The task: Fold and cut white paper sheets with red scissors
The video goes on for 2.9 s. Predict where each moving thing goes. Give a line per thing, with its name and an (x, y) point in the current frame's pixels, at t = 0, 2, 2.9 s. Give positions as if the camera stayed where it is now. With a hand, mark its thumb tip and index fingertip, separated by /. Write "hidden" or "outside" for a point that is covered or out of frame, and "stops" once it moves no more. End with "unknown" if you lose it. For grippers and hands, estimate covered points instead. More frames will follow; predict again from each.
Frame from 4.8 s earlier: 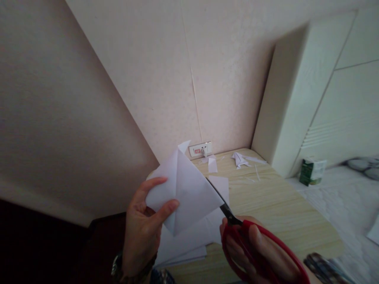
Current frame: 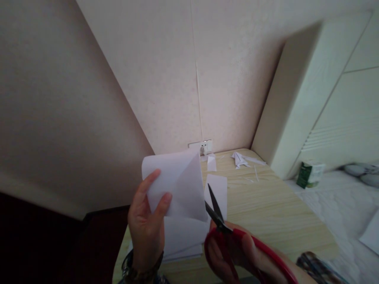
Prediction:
red-handled scissors: (227, 234) (238, 233) (237, 232)
creased white paper sheet: (176, 185) (182, 182) (171, 194)
left hand: (168, 190)/(155, 173) (166, 213)/(154, 174) (177, 204)/(154, 174)
right hand: (243, 233)/(226, 271) (254, 250)/(218, 261) (254, 223)/(229, 276)

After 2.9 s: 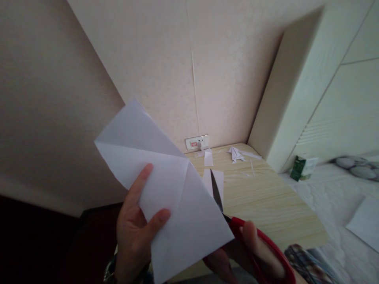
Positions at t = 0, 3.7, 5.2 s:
creased white paper sheet: (166, 189) (181, 195) (155, 194)
left hand: (171, 199)/(148, 169) (161, 190)/(157, 174) (140, 193)/(125, 176)
right hand: (249, 216)/(224, 268) (243, 221)/(211, 272) unknown

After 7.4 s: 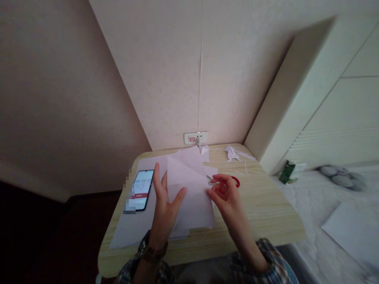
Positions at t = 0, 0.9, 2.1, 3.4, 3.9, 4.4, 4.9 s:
creased white paper sheet: (189, 188) (194, 188) (194, 205) (204, 215) (202, 222) (209, 222) (213, 224)
left hand: (185, 185)/(157, 164) (185, 193)/(165, 168) (192, 198)/(192, 183) (194, 199)/(189, 219) (190, 198)/(186, 218) (202, 206)/(198, 225) (206, 210)/(201, 230)
right hand: (207, 189)/(214, 179) (209, 193)/(212, 180) (204, 208)/(192, 188) (207, 200)/(214, 206) (212, 203)/(217, 207) (213, 186)/(219, 190) (213, 184)/(221, 190)

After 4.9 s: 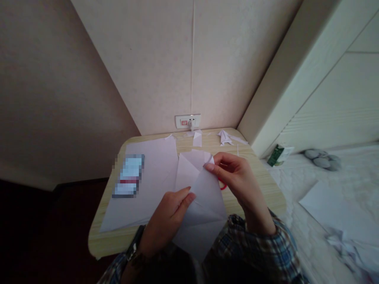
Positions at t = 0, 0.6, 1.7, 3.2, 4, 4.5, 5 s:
creased white paper sheet: (203, 205) (198, 208) (187, 199) (197, 193) (191, 190) (187, 200) (183, 155)
left hand: (196, 192)/(191, 211) (191, 191)/(183, 210) (177, 176)/(170, 196) (181, 184)/(188, 189) (174, 178)/(181, 185) (175, 186)/(181, 198) (147, 169)/(141, 161)
right hand: (203, 165)/(212, 171) (214, 156)/(217, 173) (196, 181)/(206, 196) (212, 180)/(212, 182) (204, 179)/(212, 196) (204, 190)/(203, 191) (213, 169)/(214, 175)

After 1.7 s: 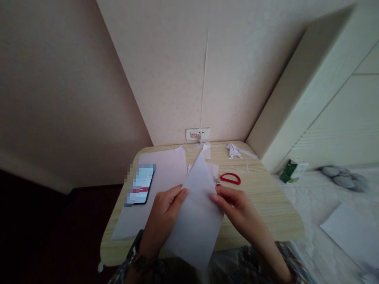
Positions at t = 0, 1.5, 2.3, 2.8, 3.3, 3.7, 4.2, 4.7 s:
creased white paper sheet: (198, 211) (208, 206) (202, 203) (198, 212) (196, 168) (191, 169) (204, 184) (201, 180)
left hand: (190, 188)/(183, 207) (193, 196)/(199, 202) (186, 190)/(192, 197) (186, 197)/(192, 210) (165, 180)/(160, 173) (179, 180)/(181, 179) (183, 186)/(181, 184) (188, 184)/(179, 172)
right hand: (207, 194)/(217, 210) (223, 194)/(222, 196) (215, 192)/(222, 211) (214, 203)/(214, 205) (223, 184)/(225, 190) (219, 188)/(221, 197) (218, 187)/(225, 201) (214, 182)/(218, 195)

